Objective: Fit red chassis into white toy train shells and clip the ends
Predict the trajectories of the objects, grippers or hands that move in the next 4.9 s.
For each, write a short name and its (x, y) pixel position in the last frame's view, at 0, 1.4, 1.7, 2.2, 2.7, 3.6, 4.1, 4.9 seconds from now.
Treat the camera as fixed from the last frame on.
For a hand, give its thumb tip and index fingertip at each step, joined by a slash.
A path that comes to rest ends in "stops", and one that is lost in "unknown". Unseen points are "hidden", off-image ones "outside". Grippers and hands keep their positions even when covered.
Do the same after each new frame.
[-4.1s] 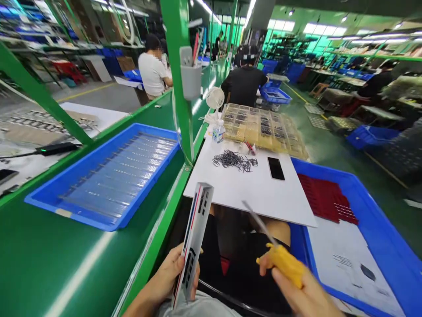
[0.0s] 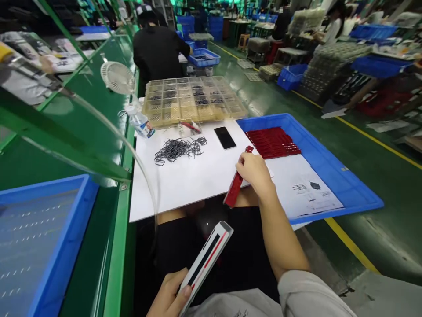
white toy train shell: (203, 266) (212, 237) (220, 211) (214, 173) (213, 173) (215, 174) (214, 176) (213, 177)
red train chassis: (238, 177) (215, 177) (215, 177) (215, 177) (215, 177) (216, 181) (216, 181) hidden
left hand: (191, 283)/(189, 290) (180, 247)/(160, 213) (191, 229)/(188, 218) (195, 194)/(193, 185) (195, 191)/(194, 182) (186, 187)/(184, 178) (190, 190)/(185, 183) (191, 194)/(185, 181)
right hand: (242, 166)/(238, 164) (255, 251)/(236, 229) (258, 203)/(247, 192) (238, 159)/(232, 150) (238, 160)/(231, 154) (244, 171)/(240, 165) (243, 169)/(237, 163) (239, 171)/(237, 168)

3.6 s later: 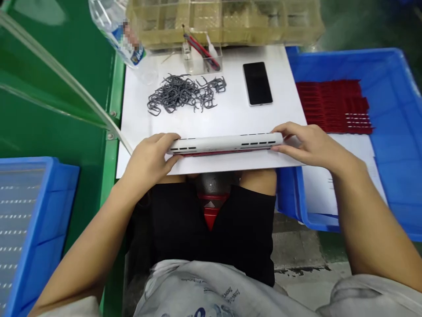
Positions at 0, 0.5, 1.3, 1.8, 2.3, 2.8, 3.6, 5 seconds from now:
white toy train shell: (224, 143) (222, 145) (221, 147) (210, 222) (197, 242) (127, 254) (158, 220) (153, 224)
dark U-shaped clip: hidden hidden hidden hidden hidden hidden (203, 100) (140, 204)
left hand: (179, 154)/(179, 140) (183, 159)/(180, 148) (184, 165)/(180, 144) (156, 245)/(161, 214) (149, 255)/(146, 233) outside/(127, 225) (166, 243)/(166, 226) (170, 238)/(174, 226)
right hand: (271, 148)/(267, 136) (270, 145)/(264, 132) (263, 147)/(261, 139) (288, 208)/(283, 215) (242, 260)/(254, 202) (169, 292)/(173, 246) (203, 103)/(205, 105) (148, 208)/(134, 199)

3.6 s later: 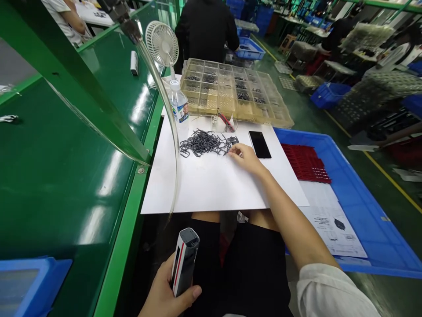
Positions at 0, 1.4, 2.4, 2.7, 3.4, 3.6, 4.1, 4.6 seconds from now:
white toy train shell: (184, 264) (196, 265) (216, 294) outside outside (242, 315) outside (120, 288)
dark U-shaped clip: (229, 152) (203, 240) hidden hidden hidden hidden hidden hidden
left hand: (199, 293)/(191, 272) (204, 285)/(199, 271) outside/(216, 307) outside outside outside unknown
right hand: (229, 154)/(229, 155) (209, 244)/(198, 235) (235, 294)/(223, 272) outside/(247, 309) outside/(261, 311) (266, 315)/(263, 301) (264, 278)/(250, 253) (236, 181)/(232, 180)

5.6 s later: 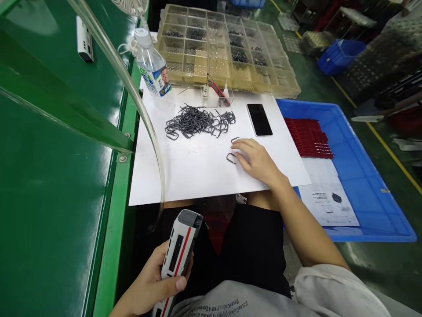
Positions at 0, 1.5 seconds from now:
white toy train shell: (175, 264) (231, 297)
dark U-shaped clip: (231, 158) (259, 288)
dark U-shaped clip: (235, 140) (256, 155)
left hand: (182, 279)/(187, 262) outside/(219, 309)
right hand: (235, 153)/(226, 151) (268, 302)/(253, 282)

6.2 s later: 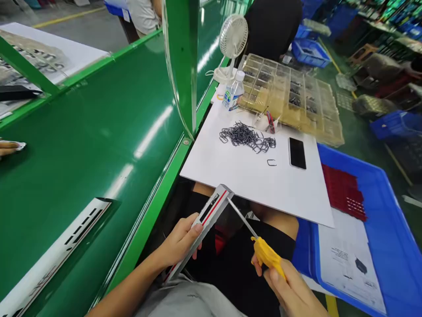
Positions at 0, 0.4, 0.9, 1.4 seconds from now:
yellow air blow gun: (267, 254) (228, 307) (231, 306) (244, 291)
right hand: (267, 267)/(250, 254) outside (230, 311)/outside (240, 298)/(239, 301)

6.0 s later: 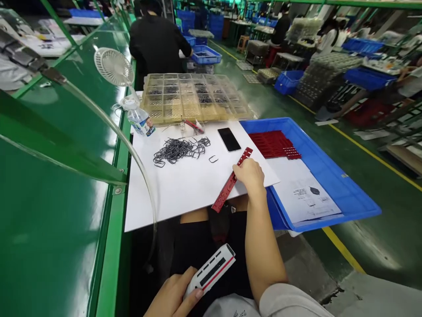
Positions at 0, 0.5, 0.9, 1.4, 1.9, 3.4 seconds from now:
white toy train shell: (206, 276) (206, 269) (199, 261) (198, 252) (213, 182) (216, 179)
red train chassis: (232, 180) (227, 182) (224, 185) (219, 182) hidden (233, 181)
left hand: (202, 286)/(201, 290) (200, 275)/(196, 284) (194, 269)/(189, 272) (215, 249)/(198, 250) (229, 187)/(214, 182) (229, 181)/(215, 177)
right hand: (237, 168)/(238, 170) (230, 176)/(229, 175) (229, 176)/(227, 178) (219, 177)/(219, 181) (254, 177)/(248, 165) (251, 180)/(247, 168)

